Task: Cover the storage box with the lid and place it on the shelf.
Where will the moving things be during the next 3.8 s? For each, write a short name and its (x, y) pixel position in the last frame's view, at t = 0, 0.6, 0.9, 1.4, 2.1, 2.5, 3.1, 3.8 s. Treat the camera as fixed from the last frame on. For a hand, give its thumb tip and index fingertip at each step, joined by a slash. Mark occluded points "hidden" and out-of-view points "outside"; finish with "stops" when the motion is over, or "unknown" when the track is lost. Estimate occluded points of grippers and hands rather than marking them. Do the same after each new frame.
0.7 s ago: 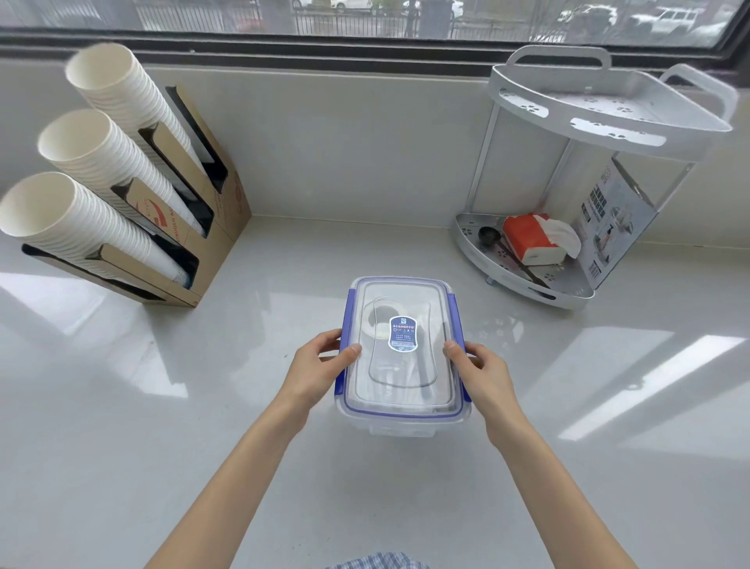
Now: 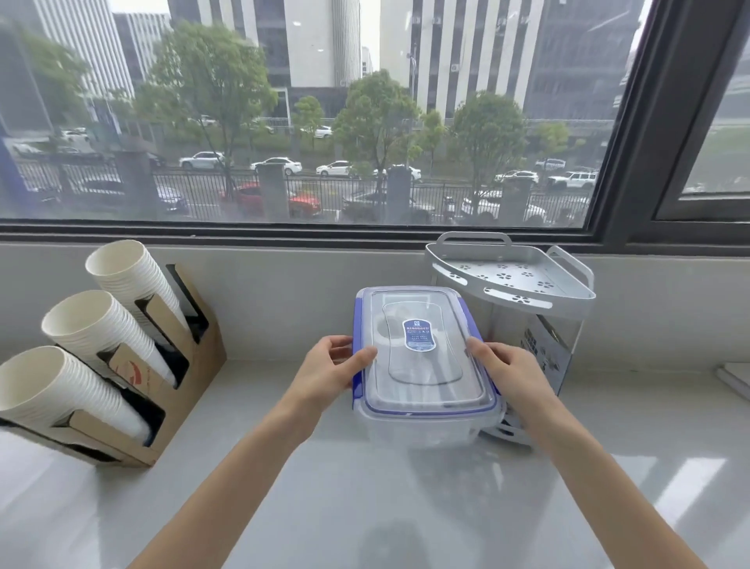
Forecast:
clear plastic storage box with blue-clipped lid: (423, 361) (499, 249) (517, 227) (525, 232) (522, 246) stops
left hand: (373, 346)/(356, 339) (447, 227)/(428, 235) (477, 204)/(461, 215) (497, 217)/(471, 221) (504, 230)/(479, 234) (508, 230)/(495, 234) (506, 231)/(501, 234) (491, 233)/(478, 241)
right hand: (466, 336)/(457, 355) (545, 227)/(536, 233) (561, 207)/(560, 217) (569, 222)/(563, 236) (563, 225)/(560, 223) (568, 224)/(564, 229) (565, 224)/(559, 223) (552, 219)/(558, 209)

